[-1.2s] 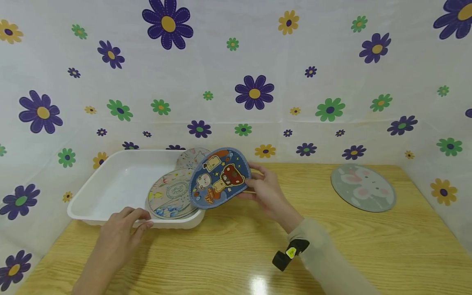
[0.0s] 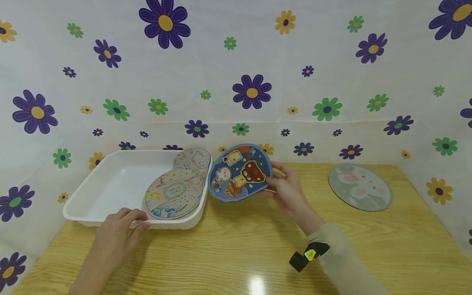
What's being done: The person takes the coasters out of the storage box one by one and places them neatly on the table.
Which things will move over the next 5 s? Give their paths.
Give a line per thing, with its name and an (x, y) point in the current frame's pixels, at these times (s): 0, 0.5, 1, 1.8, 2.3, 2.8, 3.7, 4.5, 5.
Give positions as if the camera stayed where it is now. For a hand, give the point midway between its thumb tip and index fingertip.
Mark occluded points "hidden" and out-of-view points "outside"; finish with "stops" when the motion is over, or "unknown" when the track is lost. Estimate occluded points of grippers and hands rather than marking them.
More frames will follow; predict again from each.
blue cartoon coaster: (240, 173) (245, 173) (255, 174) (272, 177) (286, 176) (297, 176) (298, 182) (299, 186) (300, 186)
right hand: (259, 168) (264, 170) (272, 170) (287, 173) (300, 174) (311, 175) (311, 179) (315, 185) (315, 185)

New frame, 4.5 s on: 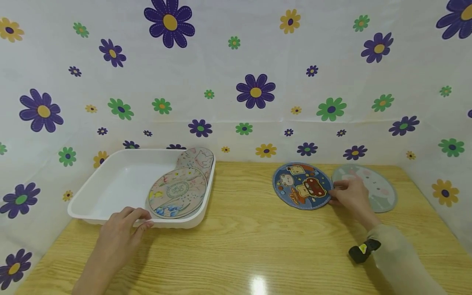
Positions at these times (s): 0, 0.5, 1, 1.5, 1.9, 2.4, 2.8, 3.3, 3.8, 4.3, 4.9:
right hand: (318, 186) (319, 186) (319, 186) (317, 186) (309, 183) (294, 186) (283, 188) (271, 191) (260, 191) (252, 192) (243, 191)

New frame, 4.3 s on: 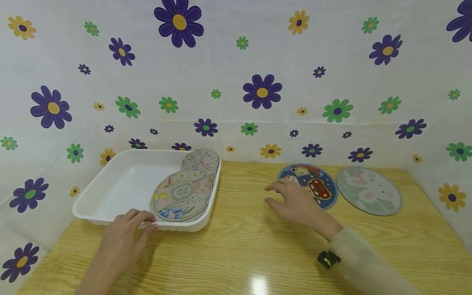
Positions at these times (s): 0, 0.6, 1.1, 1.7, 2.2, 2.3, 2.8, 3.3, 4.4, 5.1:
right hand: (256, 192) (248, 191) (241, 189) (228, 182) (217, 179) (215, 178) (203, 177) (190, 176) stops

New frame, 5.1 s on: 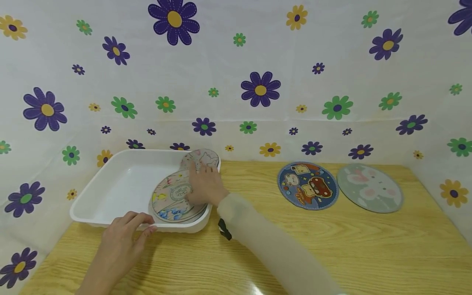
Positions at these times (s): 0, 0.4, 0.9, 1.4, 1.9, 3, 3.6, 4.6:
beige floral coaster with green emblem: (180, 195) (180, 195) (180, 195) (180, 195) (180, 194) (176, 190) (186, 184) (188, 183)
left hand: (154, 221) (154, 220) (154, 220) (154, 220) (154, 220) (153, 218) (153, 213) (153, 211)
right hand: (185, 176) (186, 180) (185, 185) (183, 194) (186, 173) (180, 169) (196, 166) (200, 173)

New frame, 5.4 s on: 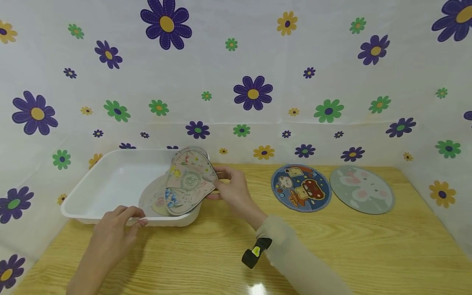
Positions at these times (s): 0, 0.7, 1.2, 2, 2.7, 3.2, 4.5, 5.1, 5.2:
beige floral coaster with green emblem: (190, 181) (196, 180) (203, 178) (224, 168) (240, 162) (247, 166) (243, 184) stops
right hand: (206, 174) (212, 172) (221, 171) (242, 162) (258, 159) (263, 163) (256, 171) (258, 178) (258, 179)

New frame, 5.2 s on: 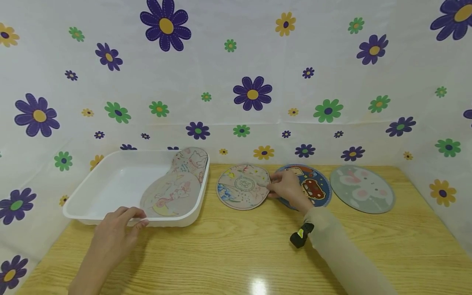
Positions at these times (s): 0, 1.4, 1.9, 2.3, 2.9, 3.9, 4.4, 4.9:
white plastic storage box: (137, 188) (137, 188) (138, 188) (137, 188) (136, 191) (137, 198) stops
left hand: (146, 216) (146, 215) (146, 215) (146, 216) (145, 220) (145, 230) stops
right hand: (258, 179) (260, 178) (260, 177) (260, 177) (257, 177) (233, 181) (221, 185) (210, 187)

